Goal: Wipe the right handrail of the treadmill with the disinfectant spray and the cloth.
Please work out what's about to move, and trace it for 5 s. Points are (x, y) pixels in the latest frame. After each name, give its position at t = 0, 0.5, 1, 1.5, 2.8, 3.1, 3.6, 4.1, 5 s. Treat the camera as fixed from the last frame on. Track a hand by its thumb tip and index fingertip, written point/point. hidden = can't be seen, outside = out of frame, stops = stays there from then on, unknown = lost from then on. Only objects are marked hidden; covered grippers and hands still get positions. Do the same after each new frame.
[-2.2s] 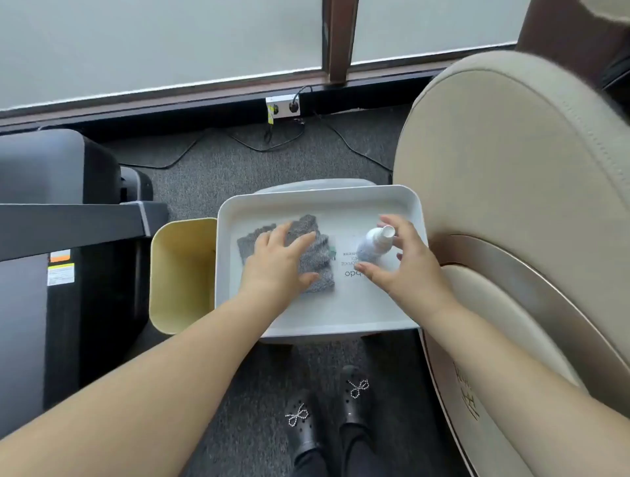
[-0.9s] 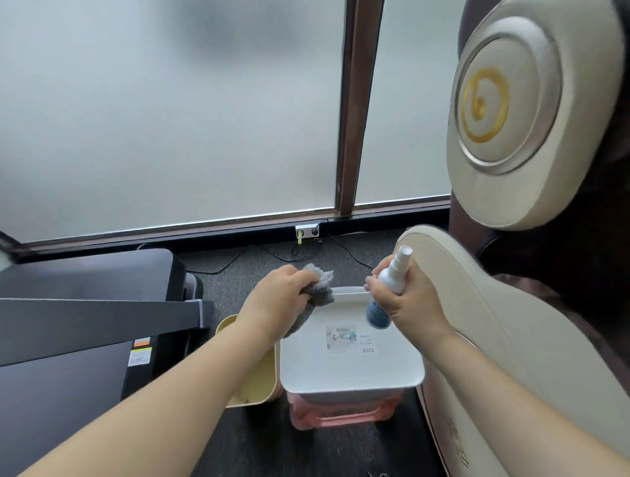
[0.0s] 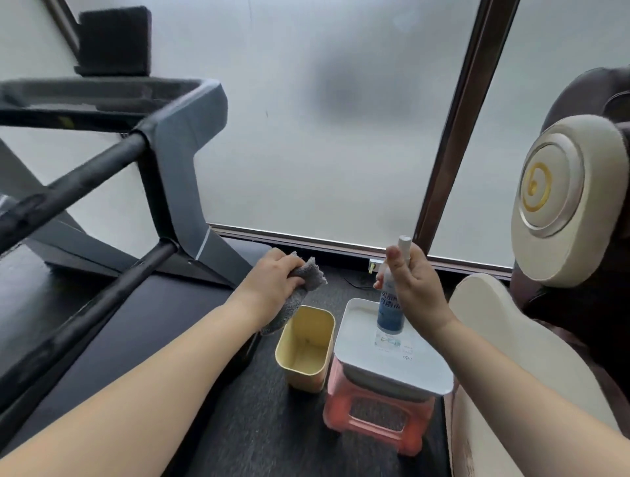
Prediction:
gray cleaning cloth: (298, 287) (140, 345) outside outside outside outside outside outside (95, 173)
white and blue spray bottle: (394, 290) (251, 356) outside outside (88, 220) (101, 212) (108, 204) (149, 180) (183, 167)
left hand: (302, 278)/(306, 267) (128, 335)/(148, 313) outside outside outside outside outside outside (105, 178)/(74, 166)
right hand: (387, 245)/(387, 261) (237, 294)/(241, 303) outside outside (55, 148)/(71, 191) (40, 148)/(72, 198) (27, 173)/(58, 200) (85, 148)/(105, 172) (132, 144)/(161, 155)

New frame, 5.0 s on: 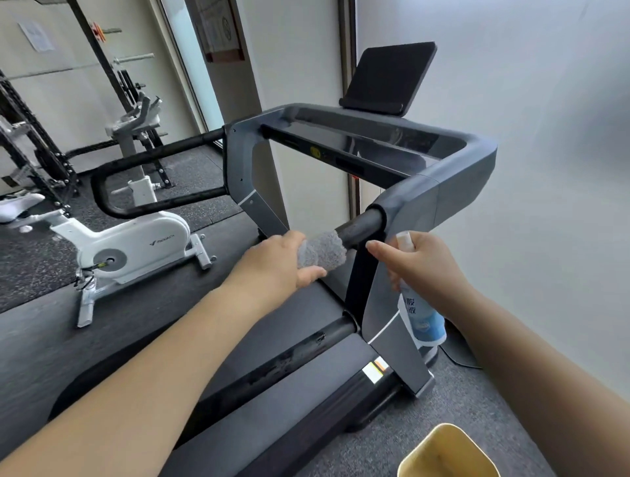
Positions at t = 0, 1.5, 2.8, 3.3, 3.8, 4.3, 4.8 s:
gray cleaning cloth: (317, 253) (280, 276) (335, 250) (317, 259) (179, 333) (186, 337) (133, 363)
white and blue spray bottle: (419, 297) (400, 156) (426, 194) (392, 234) (347, 302) (315, 343) (322, 357)
left hand: (324, 265)/(303, 236) (293, 289)/(287, 230) (336, 265)/(335, 215) (317, 276)/(309, 230) (188, 353)/(181, 292) (181, 369)/(180, 307) (131, 386)/(117, 342)
right hand: (369, 240)/(397, 266) (372, 136)/(385, 139) (394, 195)/(413, 185) (359, 236)/(377, 226) (311, 300)/(333, 291) (281, 340)/(300, 332) (290, 362)/(308, 344)

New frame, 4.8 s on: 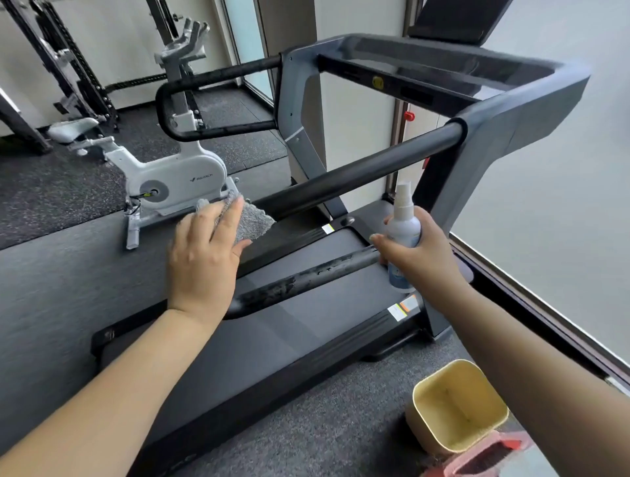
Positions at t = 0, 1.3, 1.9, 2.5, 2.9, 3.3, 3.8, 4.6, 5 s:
gray cleaning cloth: (243, 220) (284, 286) (393, 248) (322, 271) (398, 241) (325, 269) (385, 244) (286, 287) (271, 289)
white and blue spray bottle: (403, 236) (378, 274) (439, 271) (443, 264) (455, 264) (446, 252) (454, 256) (404, 269) (406, 281)
left hand: (240, 239)/(233, 199) (280, 300)/(271, 275) (396, 259)/(386, 228) (336, 279)/(315, 260) (406, 249)/(396, 222) (331, 278)/(321, 253) (397, 248)/(375, 240) (290, 303)/(289, 262) (272, 320)/(258, 279)
right hand: (373, 237)/(389, 226) (374, 282)/(361, 245) (418, 270)/(419, 221) (422, 257)/(426, 212) (433, 257)/(439, 211) (424, 244)/(432, 199) (432, 248)/(437, 204) (384, 262)/(386, 216) (387, 273)/(391, 225)

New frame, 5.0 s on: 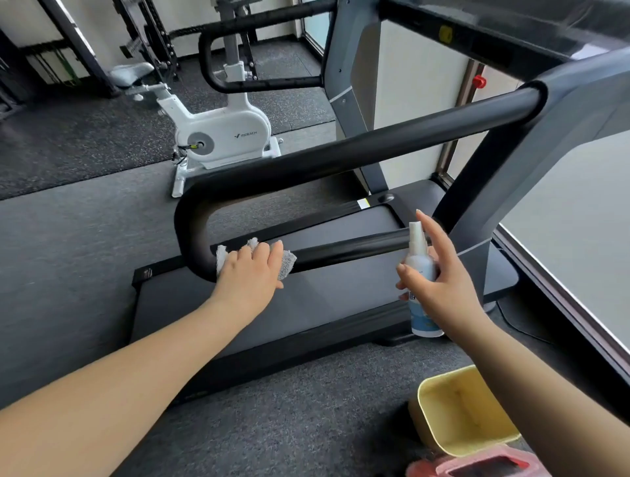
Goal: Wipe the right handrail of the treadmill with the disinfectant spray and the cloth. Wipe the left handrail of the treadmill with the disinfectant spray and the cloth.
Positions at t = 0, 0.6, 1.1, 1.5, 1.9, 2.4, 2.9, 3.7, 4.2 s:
gray cleaning cloth: (278, 261) (340, 250) (324, 312) (246, 343) (100, 345) (30, 327) outside (103, 171) (149, 139)
white and blue spray bottle: (422, 279) (413, 302) (409, 351) (328, 397) (160, 424) (50, 398) (7, 304) (113, 199) (166, 164)
left hand: (274, 292)/(266, 248) (335, 258)/(344, 227) (330, 312)/(331, 304) (253, 340)/(258, 330) (102, 341)/(116, 329) (27, 320)/(45, 304) outside (96, 178)/(113, 144) (146, 143)/(158, 113)
right hand: (401, 266)/(417, 211) (394, 284)/(415, 226) (385, 328)/(409, 266) (309, 370)/(335, 309) (154, 394)/(180, 344) (51, 370)/(54, 318) (8, 284)/(16, 246) (116, 187)/(118, 149) (168, 154)/(171, 121)

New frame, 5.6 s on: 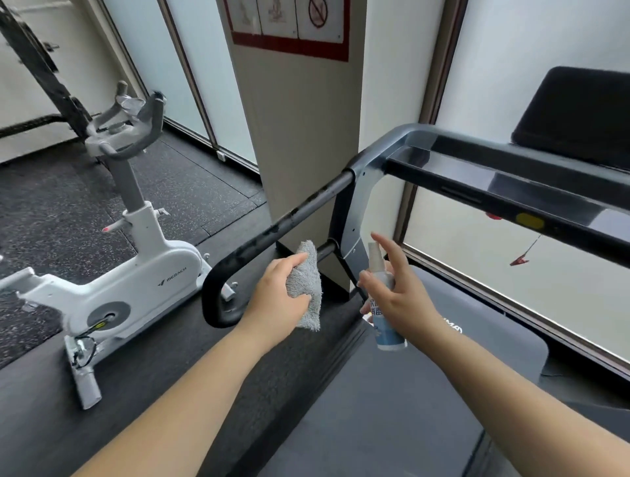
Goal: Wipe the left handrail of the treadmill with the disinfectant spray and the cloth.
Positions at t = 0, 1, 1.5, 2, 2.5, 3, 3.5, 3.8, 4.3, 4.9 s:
gray cleaning cloth: (306, 283) (236, 217) (252, 206) (297, 209) (354, 182) (307, 214) (334, 191) (296, 223) (309, 208) (226, 277)
white and blue spray bottle: (383, 296) (296, 239) (340, 209) (360, 199) (376, 194) (370, 199) (369, 211) (362, 214) (345, 235) (323, 255)
left hand: (307, 291)/(306, 250) (236, 220)/(233, 188) (250, 211)/(248, 180) (306, 223)/(290, 194) (358, 175)/(341, 164) (313, 216)/(290, 201) (337, 200)/(328, 175) (301, 222)/(287, 201) (311, 219)/(304, 190) (230, 292)/(218, 256)
right hand: (360, 272)/(368, 231) (285, 239)/(277, 216) (330, 206)/(327, 184) (345, 193)/(343, 171) (361, 189)/(361, 164) (354, 194)/(356, 169) (353, 206)/(355, 180) (346, 208)/(348, 181) (329, 230)/(330, 202) (307, 250)/(306, 221)

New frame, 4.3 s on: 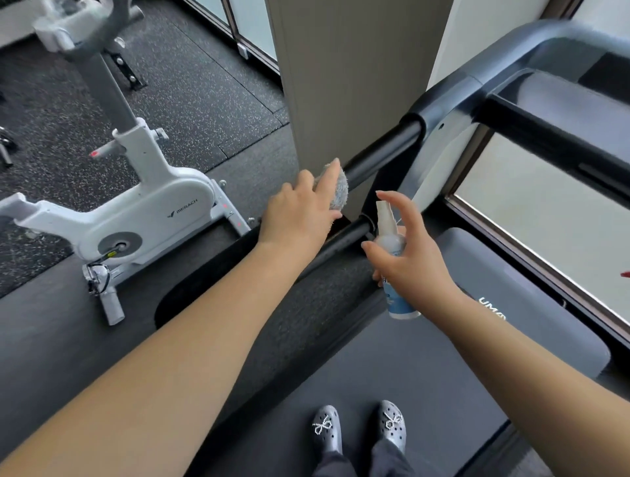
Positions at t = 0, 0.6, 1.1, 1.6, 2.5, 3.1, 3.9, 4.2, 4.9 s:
gray cleaning cloth: (337, 189) (196, 297) (296, 256) (362, 233) (303, 273) (239, 309) (330, 251) (366, 225) (357, 231)
white and blue spray bottle: (394, 260) (349, 289) (369, 299) (395, 282) (383, 254) (314, 287) (393, 267) (410, 271) (414, 268)
left hand: (338, 207)/(331, 154) (202, 318)/(181, 266) (290, 274)/(300, 240) (367, 240)/(358, 211) (311, 278)/(297, 250) (240, 325)/(231, 290) (337, 252)/(325, 229) (372, 233)/(354, 204) (366, 235)/(348, 211)
right hand: (366, 243)/(375, 195) (324, 272)/(326, 226) (344, 281)/(353, 237) (374, 269)/(384, 233) (368, 247)/(369, 221) (297, 285)/(290, 255) (373, 254)/(382, 218) (391, 257)/(402, 223) (393, 256)/(402, 218)

